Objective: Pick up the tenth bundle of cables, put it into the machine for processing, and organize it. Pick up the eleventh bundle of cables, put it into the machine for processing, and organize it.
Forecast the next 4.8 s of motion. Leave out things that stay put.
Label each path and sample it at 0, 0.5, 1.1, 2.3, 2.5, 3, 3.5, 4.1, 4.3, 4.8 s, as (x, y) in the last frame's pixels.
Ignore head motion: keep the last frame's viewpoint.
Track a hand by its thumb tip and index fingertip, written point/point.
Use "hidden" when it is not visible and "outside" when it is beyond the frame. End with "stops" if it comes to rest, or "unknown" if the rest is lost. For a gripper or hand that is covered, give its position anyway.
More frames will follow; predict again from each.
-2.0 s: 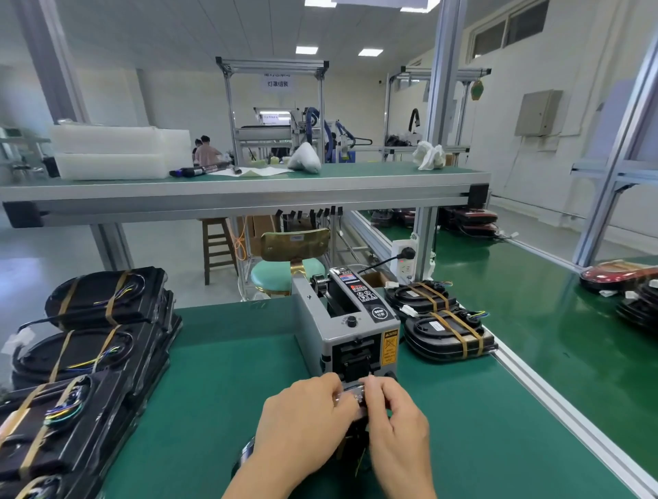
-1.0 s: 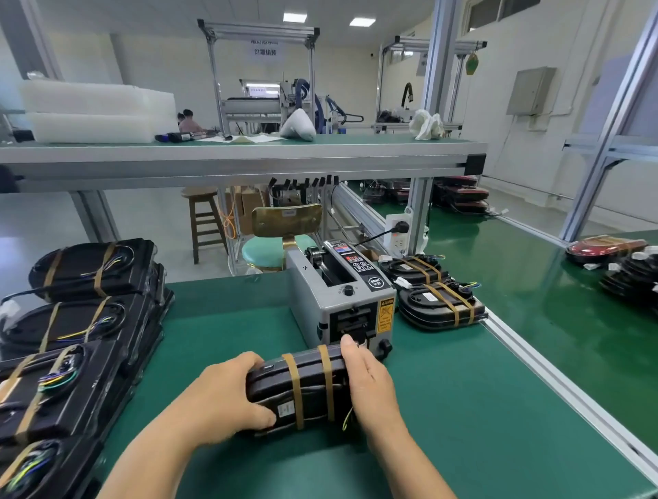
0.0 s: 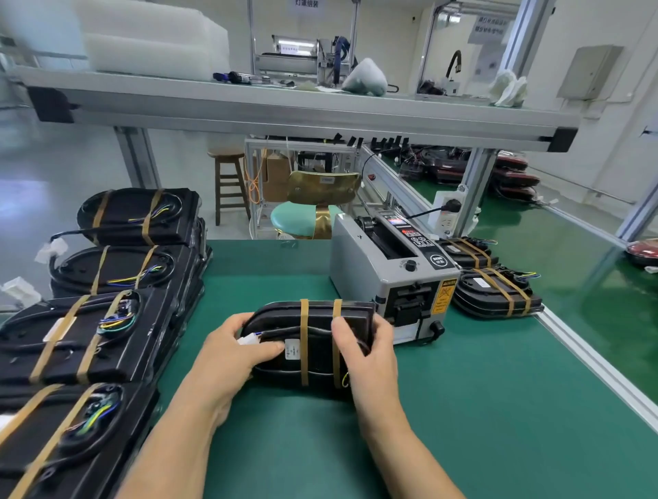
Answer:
black oval lamp bundle with cables and tan bands: (308, 345) (270, 271) (109, 264) (139, 256) (146, 253) (111, 252) stops
black oval lamp bundle with cables and tan bands: (496, 292) (496, 292) (496, 292) (496, 292) (496, 292) (496, 292) (474, 292) (471, 299) (475, 307) (486, 325)
left hand: (280, 354)/(271, 325) (237, 250)/(190, 221) (34, 204)/(15, 231) (93, 230)/(73, 235) (111, 223)/(90, 227) (316, 233)/(299, 226) (343, 271)/(334, 284) (338, 303)/(335, 323) (336, 309)/(334, 326) (328, 328)/(323, 330)
right hand: (333, 325)/(352, 308) (283, 281)/(314, 242) (90, 242)/(147, 232) (155, 242)/(171, 235) (200, 241)/(217, 237) (374, 209)/(374, 186) (509, 268)/(519, 262) (496, 290)/(524, 303) (489, 296)/(504, 308) (511, 323)/(535, 337)

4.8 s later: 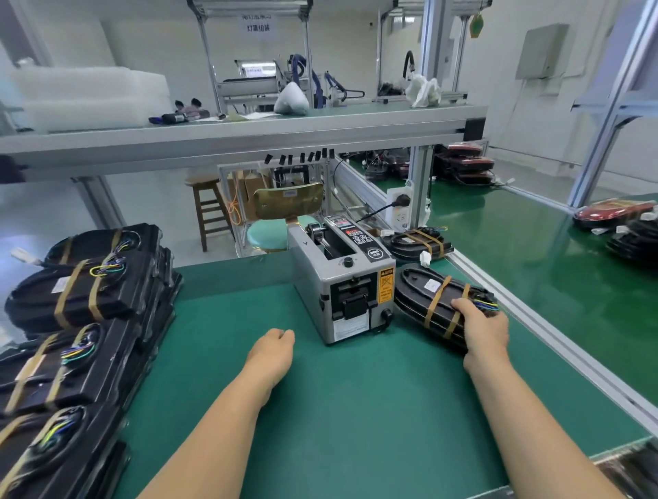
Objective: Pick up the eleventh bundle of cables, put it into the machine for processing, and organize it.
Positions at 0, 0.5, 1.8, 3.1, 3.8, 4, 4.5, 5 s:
black oval lamp bundle with cables and tan bands: (442, 306) (422, 290) (270, 325) (279, 324) (282, 324) (282, 324) (282, 323) (287, 325)
left hand: (284, 330)/(284, 333) (272, 333)/(278, 350) (284, 304)/(283, 277) (255, 285)/(251, 282) (261, 281)/(256, 280) stops
right hand: (452, 299)/(480, 309) (433, 302)/(456, 285) (283, 336)/(285, 275) (372, 298)/(371, 293) (368, 300)/(366, 303) (366, 300)/(365, 303) (367, 295)/(363, 295) (361, 292)/(357, 295)

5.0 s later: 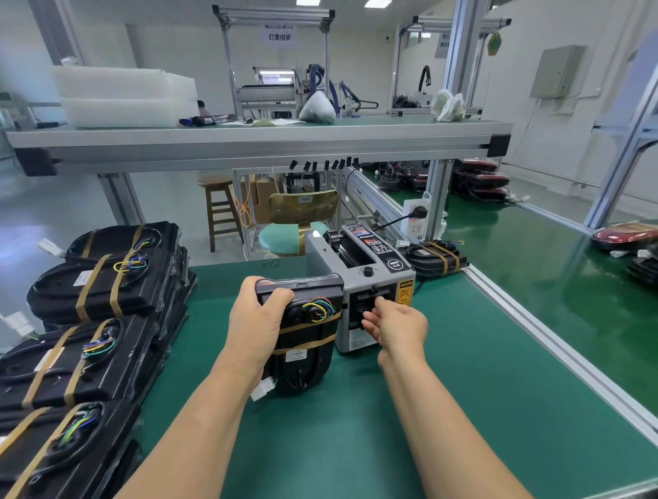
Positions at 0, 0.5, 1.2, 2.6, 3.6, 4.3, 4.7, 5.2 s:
black oval lamp bundle with cables and tan bands: (301, 332) (303, 332) (298, 333) (293, 336) (290, 336) (295, 337) (294, 337) (290, 339)
small piece of tape: hidden hidden (364, 302) (295, 290) hidden hidden hidden hidden
left hand: (285, 289)/(281, 286) (290, 289)/(285, 287) (286, 290)/(279, 289) (277, 282)/(273, 298) (284, 286)/(266, 300) (291, 281)/(291, 290) (300, 273)/(279, 298) (333, 307)/(312, 283)
right hand: (378, 303)/(375, 306) (379, 303)/(370, 303) (368, 304)/(372, 311) (299, 292)/(300, 281) (283, 275)/(312, 262) (309, 284)/(314, 272) (307, 282)/(310, 271) (354, 303)/(348, 295)

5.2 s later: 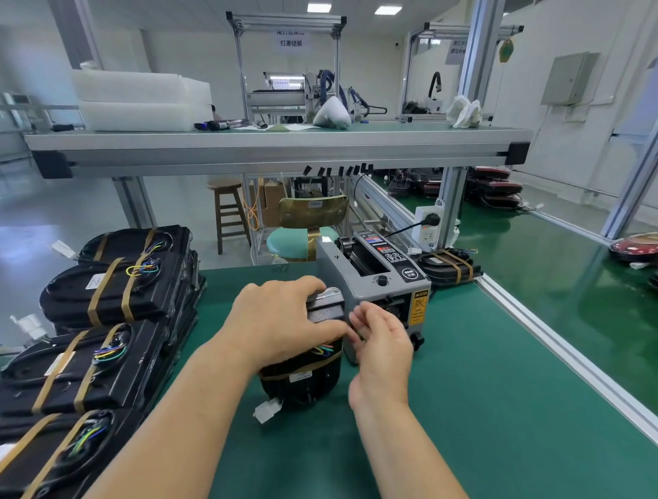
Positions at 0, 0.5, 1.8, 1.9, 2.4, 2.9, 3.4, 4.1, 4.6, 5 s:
black oval lamp bundle with cables and tan bands: (303, 350) (315, 344) (324, 356) (324, 357) (324, 356) (330, 366) (331, 371) stops
small piece of tape: hidden hidden hidden hidden hidden (351, 307) (340, 324) stops
left hand: (349, 318)/(326, 291) (321, 325)/(318, 309) (314, 337)/(318, 312) (313, 337)/(317, 312) (311, 338)/(315, 314) (328, 363)/(318, 330) (346, 364)/(330, 330) (352, 361)/(338, 329) (347, 362)/(334, 327) (346, 366)/(332, 332)
right hand: (368, 313)/(362, 305) (399, 320)/(399, 319) (394, 314)/(395, 312) (391, 314)/(393, 310) (388, 313)/(393, 313) (350, 309)/(352, 315) (345, 326)/(345, 331) (349, 328)/(349, 335) (339, 333)/(336, 335) (351, 328)/(348, 327)

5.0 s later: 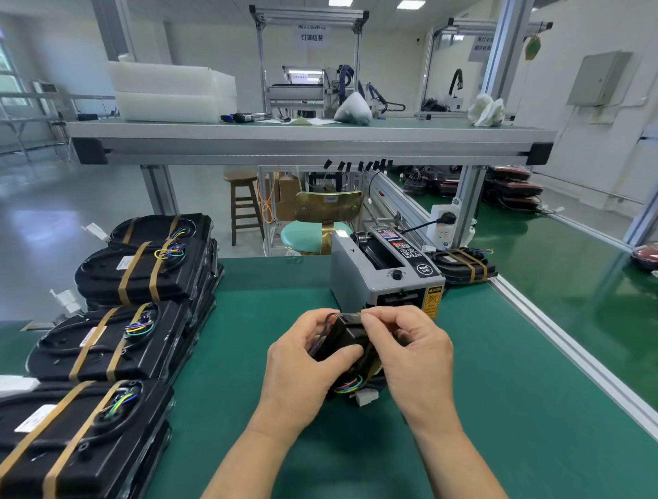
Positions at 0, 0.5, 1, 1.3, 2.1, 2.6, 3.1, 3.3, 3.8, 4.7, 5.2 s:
black oval lamp bundle with cables and tan bands: (351, 357) (359, 358) (368, 360) (370, 360) (370, 357) (373, 362) (373, 362) (372, 362) (374, 363) (373, 368) (359, 362)
left hand: (360, 352)/(348, 320) (361, 356)/(356, 321) (351, 359)/(357, 318) (350, 358)/(356, 320) (346, 358)/(354, 318) (332, 360)/(353, 322) (332, 358)/(353, 320) (332, 359)/(354, 321) (331, 360)/(353, 320) (329, 365)/(351, 323) (313, 371)/(332, 309)
right hand: (366, 318)/(363, 316) (360, 327)/(358, 318) (353, 322)/(343, 314) (350, 323)/(349, 321) (351, 314)/(351, 321) (345, 318)/(345, 319) (345, 320)/(343, 321) (343, 318)/(342, 321) (340, 319)/(339, 319) (333, 334)/(334, 314) (342, 332)/(342, 319)

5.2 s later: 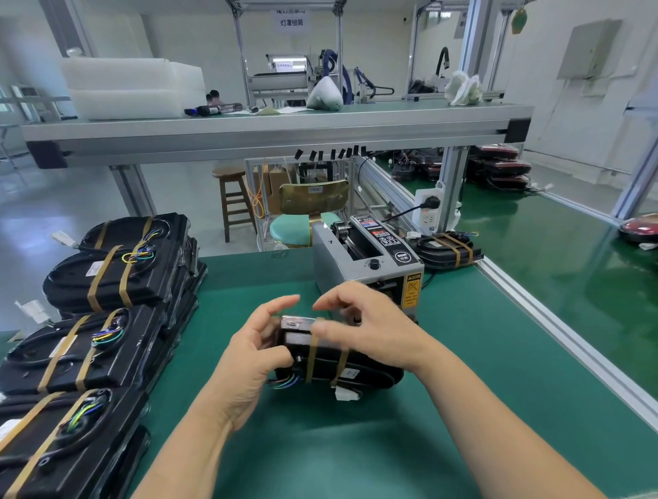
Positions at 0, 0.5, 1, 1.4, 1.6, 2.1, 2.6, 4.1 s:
black oval lamp bundle with cables and tan bands: (332, 356) (297, 363) (302, 368) (304, 366) (304, 365) (307, 367) (313, 367) (324, 365)
small piece of tape: hidden hidden hidden (369, 300) (342, 314) (325, 324) (327, 325) hidden
left hand: (286, 368)/(304, 304) (250, 378)/(277, 335) (286, 358)/(300, 325) (323, 339)/(313, 314) (321, 347)/(316, 328) (318, 357)/(314, 336) (319, 356)/(325, 331) (316, 359)/(332, 330)
right hand: (312, 327)/(314, 314) (394, 298)/(387, 302) (386, 295)/(383, 299) (371, 300)/(375, 307) (346, 318)/(345, 321) (329, 320)/(325, 333) (329, 322)/(326, 340) (336, 385)/(338, 345)

